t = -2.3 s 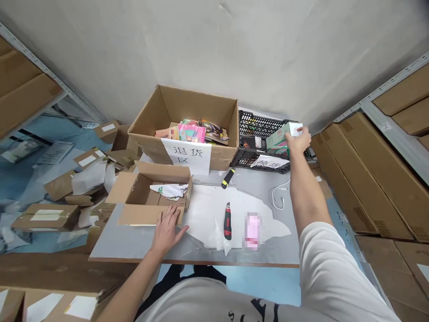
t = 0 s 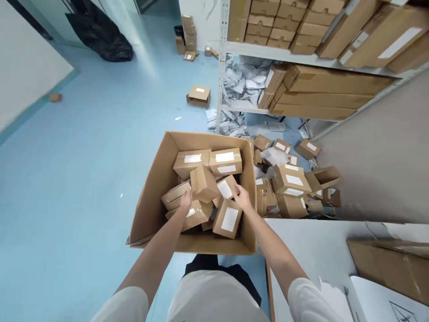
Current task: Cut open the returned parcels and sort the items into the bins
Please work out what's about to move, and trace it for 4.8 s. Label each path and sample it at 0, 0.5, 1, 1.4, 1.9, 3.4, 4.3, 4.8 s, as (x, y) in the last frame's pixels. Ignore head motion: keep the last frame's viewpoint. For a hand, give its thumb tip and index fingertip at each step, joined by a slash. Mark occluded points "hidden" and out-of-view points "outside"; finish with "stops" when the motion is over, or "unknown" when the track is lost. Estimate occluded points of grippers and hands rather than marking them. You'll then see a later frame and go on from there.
small taped cardboard parcel: (204, 183) (201, 182) (212, 179) (273, 209) outside outside outside outside
left hand: (192, 189)/(194, 190) (186, 187)/(197, 187) (192, 194)/(202, 188) (241, 224)/(249, 205) outside/(350, 320) outside outside (361, 311)/outside
right hand: (234, 191)/(235, 184) (204, 187)/(208, 182) (224, 201)/(224, 186) (283, 258)/(280, 226) outside outside outside outside

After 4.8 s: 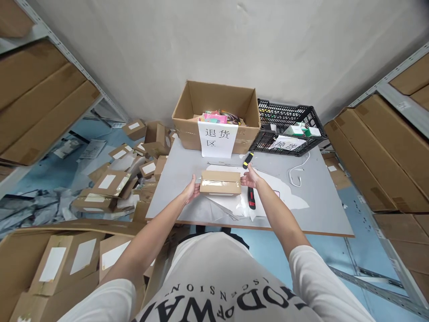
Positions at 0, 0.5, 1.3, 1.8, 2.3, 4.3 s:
left hand: (194, 175)/(206, 185) (204, 196)/(204, 186) (206, 181)/(206, 181) (206, 188)/(205, 183) (202, 201)/(200, 190) (204, 198)/(204, 192)
right hand: (250, 164)/(244, 174) (238, 198)/(240, 184) (241, 183)/(239, 189) (237, 184)/(237, 192) (239, 202)/(242, 191) (236, 201)/(236, 190)

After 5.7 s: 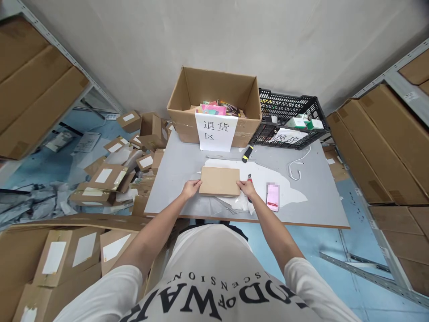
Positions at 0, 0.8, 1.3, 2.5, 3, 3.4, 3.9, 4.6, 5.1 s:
red and black utility knife: (250, 182) (250, 182) (250, 182) (251, 183) (252, 167) (207, 173) (200, 174) (206, 173) (229, 174)
left hand: (202, 182)/(203, 181) (204, 191)/(204, 186) (201, 176)/(199, 177) (213, 195)/(212, 183) (213, 198)/(213, 184) stops
right hand: (237, 182)/(236, 185) (236, 194)/(234, 191) (236, 178)/(237, 186) (246, 194)/(252, 188) (253, 176)/(256, 165) (222, 177)/(213, 170) (219, 177)/(210, 173) (218, 175)/(214, 172) (244, 176)/(232, 174)

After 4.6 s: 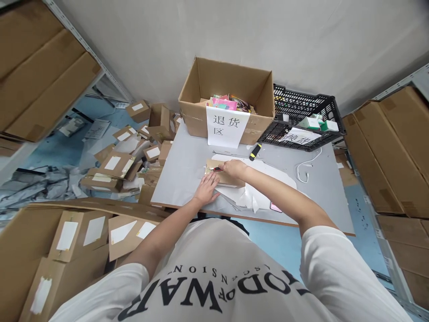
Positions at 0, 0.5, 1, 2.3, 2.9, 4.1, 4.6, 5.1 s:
red and black utility knife: (219, 169) (241, 171) (259, 174) (258, 183) (257, 181) (257, 185) (258, 195) (264, 193)
left hand: (219, 194)/(219, 179) (220, 194)/(219, 179) (220, 193)/(219, 179) (223, 185)/(222, 169) unknown
right hand: (226, 171)/(221, 168) (252, 174)/(239, 171) (272, 176)/(258, 173) (258, 190)/(258, 181) (257, 190)/(258, 180) (258, 194)/(258, 184) (259, 199)/(256, 190) (266, 201)/(266, 192)

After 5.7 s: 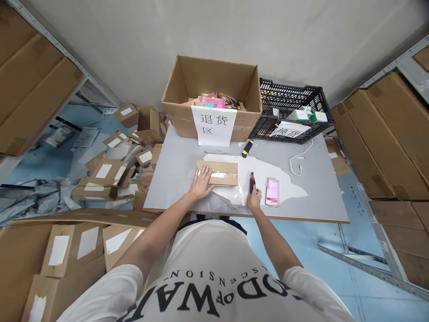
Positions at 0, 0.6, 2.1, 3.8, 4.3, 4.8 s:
red and black utility knife: (252, 182) (251, 181) (247, 192) (247, 192) (252, 187) (253, 181)
left hand: (214, 185)/(212, 169) (184, 163)/(191, 163) (191, 184)/(203, 187) (206, 185)/(219, 182) (208, 189)/(211, 181) (213, 184)/(202, 165)
right hand: (249, 193)/(254, 186) (245, 185)/(250, 179) (222, 148)/(224, 156) (215, 157)/(217, 164) (253, 183)/(256, 178) (253, 188)/(254, 181)

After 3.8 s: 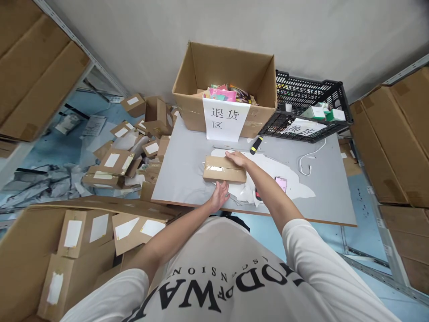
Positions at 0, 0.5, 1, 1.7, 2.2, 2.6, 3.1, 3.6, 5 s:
red and black utility knife: (257, 194) (260, 185) (262, 179) (256, 183) (257, 182) (256, 187) (256, 201) hidden (257, 193)
left hand: (215, 181)/(227, 179) (219, 186)/(220, 177) (223, 180)/(211, 161) (225, 183)/(219, 158) (226, 183)/(219, 159) (225, 184)/(219, 159) (225, 183)/(219, 159) (225, 183)/(219, 160) (218, 192)/(223, 178)
right hand: (225, 153)/(227, 160) (261, 181)/(265, 176) (261, 186)/(262, 179) (258, 188)/(258, 177) (259, 186)/(258, 176) (258, 192)/(255, 181) (259, 203)/(257, 191) unknown

